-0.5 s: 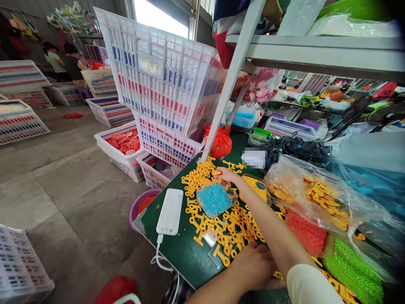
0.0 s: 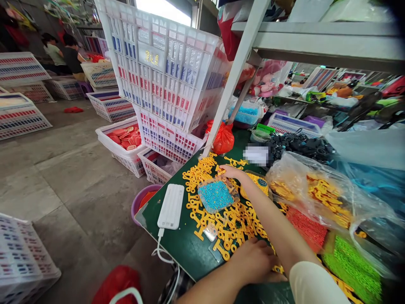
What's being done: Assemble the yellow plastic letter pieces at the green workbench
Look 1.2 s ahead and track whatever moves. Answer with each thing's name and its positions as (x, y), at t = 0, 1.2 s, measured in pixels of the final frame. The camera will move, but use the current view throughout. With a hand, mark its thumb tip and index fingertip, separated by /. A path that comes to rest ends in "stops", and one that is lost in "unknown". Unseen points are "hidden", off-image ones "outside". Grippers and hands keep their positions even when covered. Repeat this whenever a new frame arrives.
left hand: (284, 278)/(270, 264) (290, 289)/(274, 267)

